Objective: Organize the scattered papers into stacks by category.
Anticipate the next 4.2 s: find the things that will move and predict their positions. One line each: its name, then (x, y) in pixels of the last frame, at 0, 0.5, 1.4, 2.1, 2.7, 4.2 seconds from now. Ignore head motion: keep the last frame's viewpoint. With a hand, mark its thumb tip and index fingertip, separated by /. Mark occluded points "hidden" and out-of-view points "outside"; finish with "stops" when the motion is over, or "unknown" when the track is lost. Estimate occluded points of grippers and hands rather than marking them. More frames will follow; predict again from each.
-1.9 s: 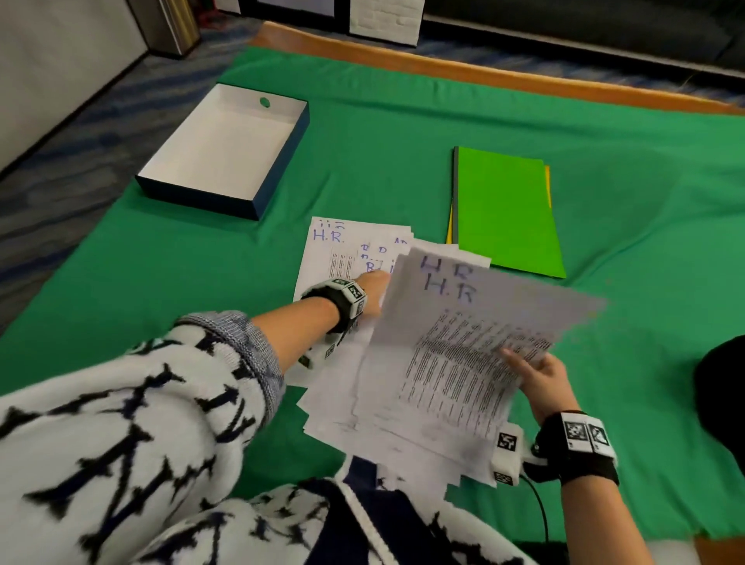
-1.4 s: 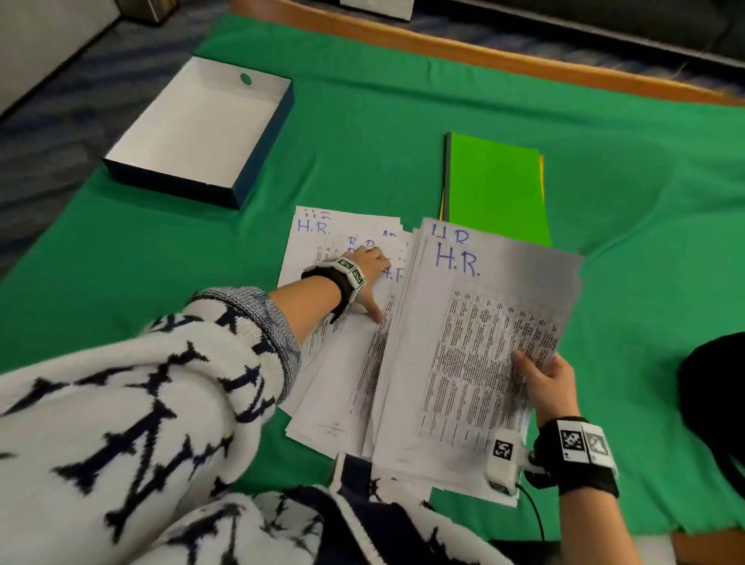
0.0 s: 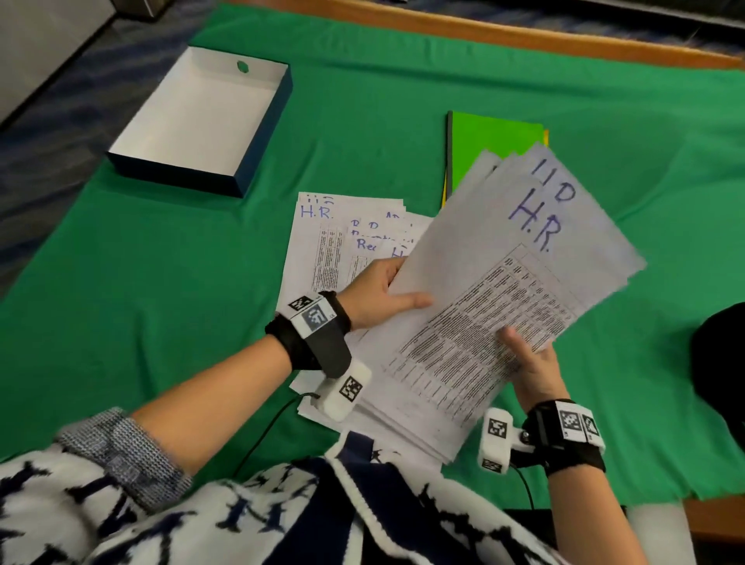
stack of printed papers marked H.R.: (495, 309) (532, 346) (477, 345) (471, 341) (468, 347) (542, 331)
left hand: (426, 301)/(431, 275) (367, 356)/(344, 308) (330, 305)/(280, 281) (317, 303)/(293, 255) (300, 301)/(316, 269) (350, 323)/(347, 281)
right hand: (495, 329)/(512, 320) (556, 365)/(559, 356) (508, 360)/(511, 355) (503, 357)/(504, 350) (500, 359)/(501, 353) (559, 348)/(558, 343)

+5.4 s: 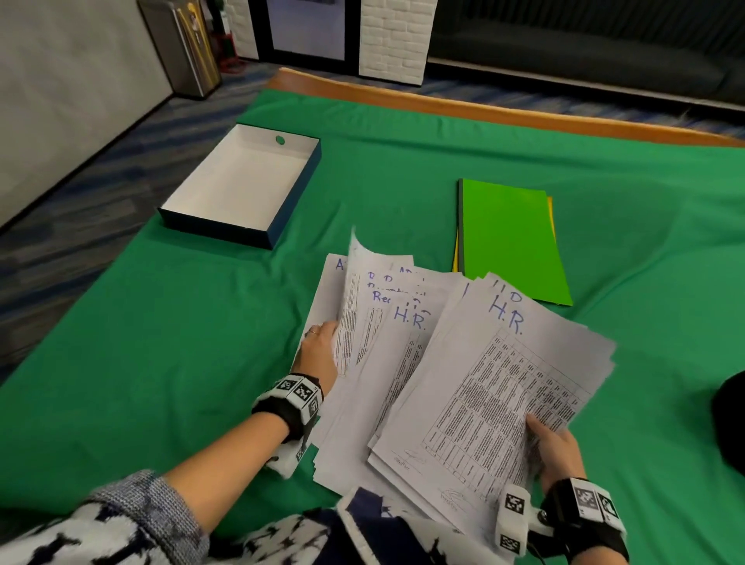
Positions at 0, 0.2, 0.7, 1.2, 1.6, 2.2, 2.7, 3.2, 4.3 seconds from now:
stack of printed papers marked H.R.: (495, 402) (512, 400) (536, 397) (476, 417) (437, 405) (411, 383) (442, 390) (453, 400) (459, 395)
single sheet marked H.R.: (363, 309) (363, 294) (396, 256) hidden hidden hidden hidden hidden hidden
sheets marked ADMIN: (324, 305) (324, 305) (324, 305) (324, 305) (324, 305) (324, 305) (346, 327) (362, 336) (337, 354)
left hand: (323, 352)/(339, 329) (315, 315)/(324, 295) (332, 280)/(322, 263) (369, 381)/(354, 359) (395, 384)/(355, 339) (388, 381)/(350, 334) (340, 354)/(302, 328) (342, 358)/(299, 333) (320, 353)/(304, 351)
right hand: (528, 418)/(527, 415) (538, 417)/(534, 414) (557, 412)/(551, 410) (518, 422)/(518, 421) (475, 409)/(484, 399) (429, 389)/(444, 369) (474, 396)/(477, 389) (491, 407)/(505, 404) (494, 406)/(501, 397)

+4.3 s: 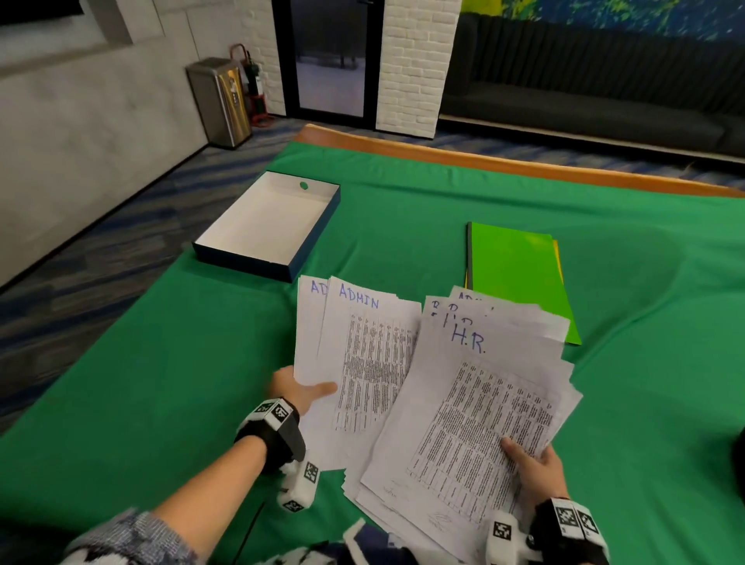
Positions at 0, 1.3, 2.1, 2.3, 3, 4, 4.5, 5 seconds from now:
single sheet marked H.R.: hidden (305, 342) (345, 243) (367, 250) (398, 207) (411, 290) (410, 282) (441, 318)
sheets marked ADMIN: (355, 367) (360, 336) stops
left hand: (333, 381)/(318, 379) (299, 362)/(311, 356) (311, 281)/(316, 258) (331, 288)/(337, 264) (352, 240)/(357, 203) (391, 328)/(396, 313) (408, 345)/(394, 329) (424, 381)/(414, 378)
right hand: (504, 442)/(510, 433) (505, 443)/(508, 437) (504, 439)/(511, 414) (509, 444)/(511, 425) (511, 458)/(513, 456) (518, 431)/(510, 425) (515, 429)/(507, 423) (503, 444)/(506, 431)

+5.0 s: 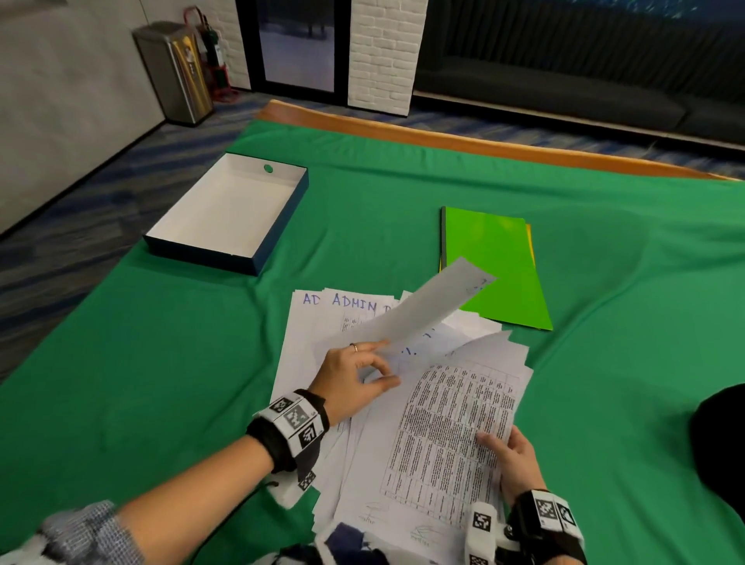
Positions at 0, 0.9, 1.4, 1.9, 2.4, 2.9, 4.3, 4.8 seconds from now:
stack of printed papers marked H.R.: (433, 437) (451, 429) (482, 451) (437, 444) (428, 430) (460, 403) (476, 430) (487, 430)
left hand: (396, 381)/(386, 378) (415, 372)/(445, 401) (443, 442)/(448, 433) (395, 357)/(410, 338) (380, 409)/(382, 386) (444, 391)/(448, 352) (396, 413)/(432, 419) (445, 438)/(448, 352)
right hand: (477, 437)/(479, 422) (480, 430)/(479, 425) outside (471, 430)/(474, 435) (473, 427)/(486, 420) (492, 408)/(485, 419) unknown

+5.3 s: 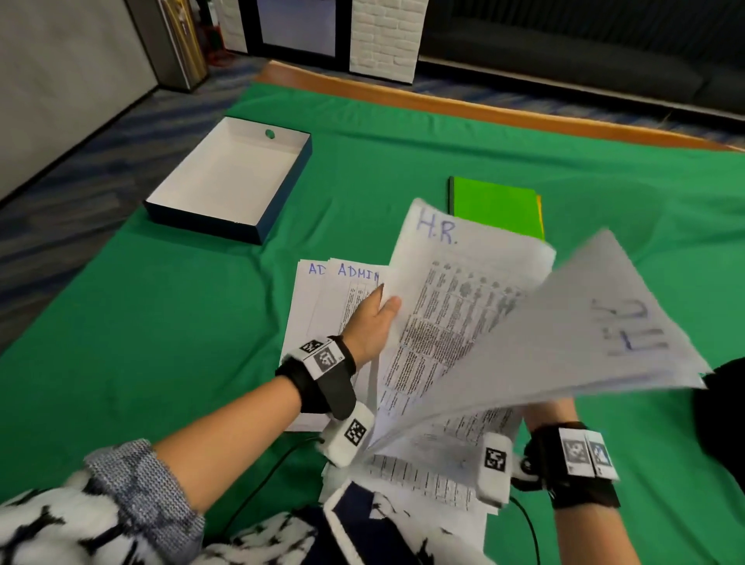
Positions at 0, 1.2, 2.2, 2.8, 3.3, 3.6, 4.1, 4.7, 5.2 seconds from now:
stack of printed papers marked H.R.: (524, 361) (415, 402) (405, 395) (392, 382) (405, 256) (402, 199) (381, 276) (369, 287) (362, 335)
sheets marked ADMIN: (328, 312) (329, 327) (340, 307) hidden hidden hidden hidden hidden hidden
left hand: (399, 297)/(402, 283) (306, 317)/(291, 335) (367, 353)/(353, 337) (373, 365)/(352, 347) (359, 267)/(329, 243) (339, 218)/(292, 179) (350, 260)/(328, 226) (346, 291)/(329, 279) (339, 357)/(311, 338)
right hand: (525, 391)/(517, 399) (448, 413)/(472, 407) (436, 388)/(469, 360) (418, 364)/(446, 353) (435, 290)/(456, 267) (437, 248)/(461, 221) (413, 276)/(430, 248) (408, 325)/(410, 331) (393, 352)/(417, 347)

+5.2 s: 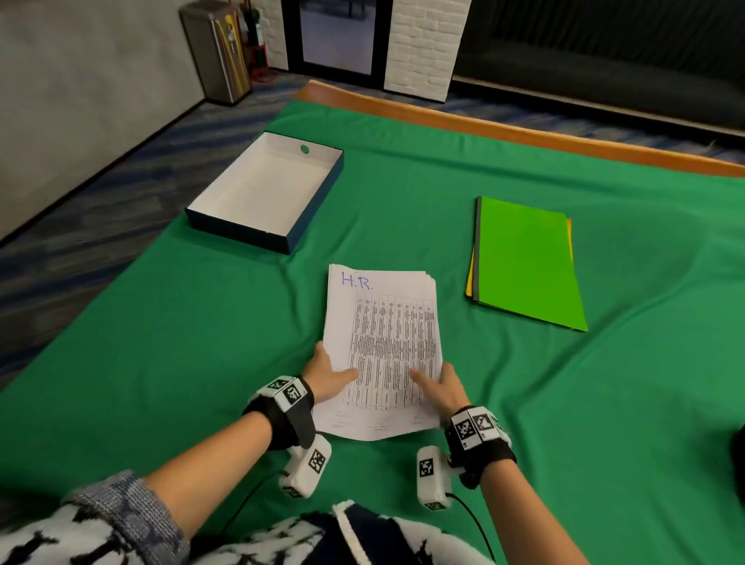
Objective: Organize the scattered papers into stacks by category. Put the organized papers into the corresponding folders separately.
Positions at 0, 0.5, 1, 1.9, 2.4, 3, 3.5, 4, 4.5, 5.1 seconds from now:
stack of printed papers marked H.R.: (381, 350) (376, 351) (394, 356) (386, 324) (372, 295) (307, 326) (306, 327) (313, 336) (286, 363) (281, 360)
green folder: (526, 260) (526, 260) (526, 260) (526, 260) (526, 260) (526, 260) (527, 253) (485, 279) (456, 356) (447, 354)
left hand: (357, 370)/(330, 349) (349, 381)/(338, 363) (329, 333)/(345, 315) (321, 301)/(313, 298) (315, 286)/(318, 297) (250, 344)/(243, 338) (230, 343)/(215, 335) (247, 365)/(243, 365) (222, 402)/(215, 409) (215, 383)/(216, 378)
right hand: (410, 369)/(435, 366) (420, 379)/(422, 384) (458, 328)/(538, 286) (448, 358)/(464, 348) (431, 336)/(432, 338) (471, 303)/(491, 279) (480, 294)/(481, 293) (457, 318)/(460, 303) (406, 456)/(401, 434) (316, 418)/(339, 407)

